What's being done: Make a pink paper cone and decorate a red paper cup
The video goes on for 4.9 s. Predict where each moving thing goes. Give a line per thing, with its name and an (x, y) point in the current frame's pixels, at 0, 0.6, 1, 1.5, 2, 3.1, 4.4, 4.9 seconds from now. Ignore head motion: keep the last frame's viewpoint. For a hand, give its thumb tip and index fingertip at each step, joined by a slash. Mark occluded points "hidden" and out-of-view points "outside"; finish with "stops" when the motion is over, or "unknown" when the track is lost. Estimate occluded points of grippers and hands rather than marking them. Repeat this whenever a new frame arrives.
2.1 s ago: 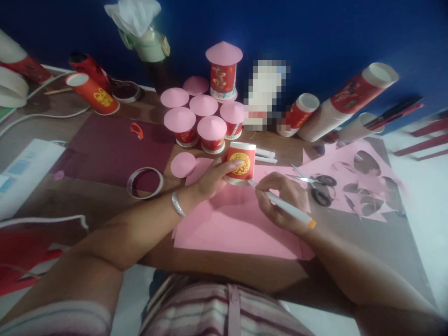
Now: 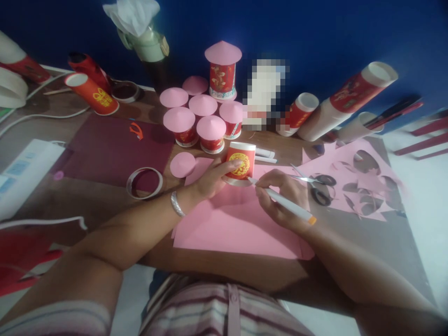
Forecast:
white marker with orange end: (283, 202) (285, 201) (283, 201) (284, 202) (284, 202) (283, 203) (291, 202) (282, 212)
left hand: (243, 161)/(245, 159) (241, 159)/(247, 158) (240, 159)/(245, 158) (240, 159)/(246, 158) (239, 158)/(244, 155) (241, 158)/(244, 157) (239, 157)/(242, 156) (237, 150)/(245, 153)
right hand: (258, 187)/(258, 190) (258, 185)/(259, 188) (258, 186)/(258, 191) (258, 187)/(259, 192) (260, 185)/(260, 190) (257, 188)/(257, 194) (263, 190)/(263, 195) (256, 200)/(256, 204)

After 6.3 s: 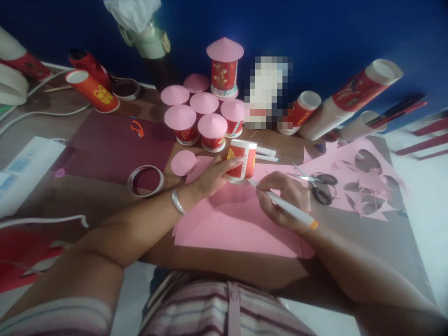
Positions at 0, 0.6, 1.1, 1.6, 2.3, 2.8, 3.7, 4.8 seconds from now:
left hand: (244, 157)/(246, 158) (243, 158)/(246, 160) (244, 158)/(246, 158) (244, 158)/(246, 160) (244, 157)/(246, 159) (244, 158)/(245, 161) (246, 159)/(248, 166) (246, 160)/(249, 168)

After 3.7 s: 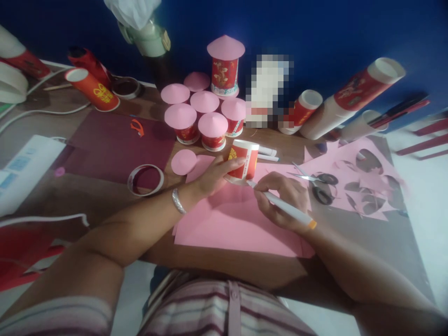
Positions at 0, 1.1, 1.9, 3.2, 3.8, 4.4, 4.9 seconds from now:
left hand: (246, 158)/(249, 165) (247, 159)/(250, 167) (245, 160)/(249, 161) (243, 157)/(248, 159) (243, 156)/(248, 154) (244, 157)/(247, 158) (244, 157)/(247, 162)

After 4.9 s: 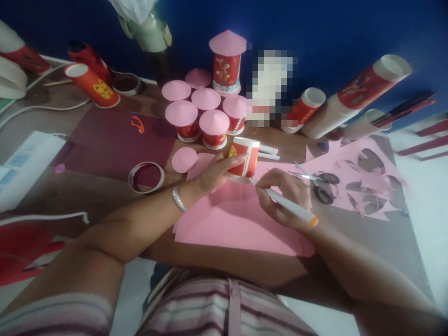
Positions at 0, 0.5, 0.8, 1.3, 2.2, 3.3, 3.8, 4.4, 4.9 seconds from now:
white marker with orange end: (283, 201) (285, 201) (287, 195) (296, 194) (274, 192) (283, 209) (281, 212) (285, 208) (283, 206)
right hand: (259, 186)/(259, 192) (258, 187)/(259, 192) (260, 186)/(260, 192) (267, 187)/(267, 193) (259, 185)/(252, 182) (260, 189)/(256, 187) (257, 196)/(254, 193) (258, 191)/(260, 193) (258, 190)/(259, 192)

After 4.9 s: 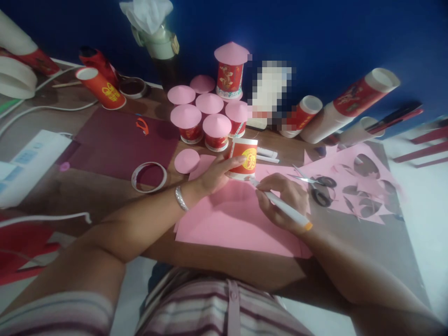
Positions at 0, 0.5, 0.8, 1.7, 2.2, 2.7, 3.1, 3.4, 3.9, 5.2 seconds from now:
left hand: (246, 157)/(252, 143) (247, 158)/(253, 145) (247, 158)/(253, 148) (247, 159)/(253, 151) (247, 159)/(253, 150) (248, 159)/(253, 153) (248, 159)/(252, 153) (249, 161)/(253, 156) (249, 161)/(254, 157) (250, 162)/(252, 160)

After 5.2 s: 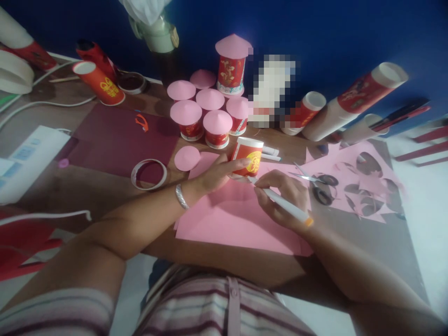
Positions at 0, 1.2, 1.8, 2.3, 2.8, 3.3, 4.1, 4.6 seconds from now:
left hand: (252, 160)/(254, 158) (251, 161)/(257, 160) (249, 158)/(256, 151) (250, 158)/(256, 149) (249, 158)/(253, 149) (249, 157)/(254, 149) (250, 157)/(253, 152) (248, 156)/(254, 147)
right hand: (256, 188)/(257, 189) (259, 185)/(260, 187) (262, 184)/(263, 188) (260, 186)/(260, 192) (263, 185)/(263, 192) (263, 185)/(262, 192) (260, 187)/(258, 193) (262, 191)/(262, 197)

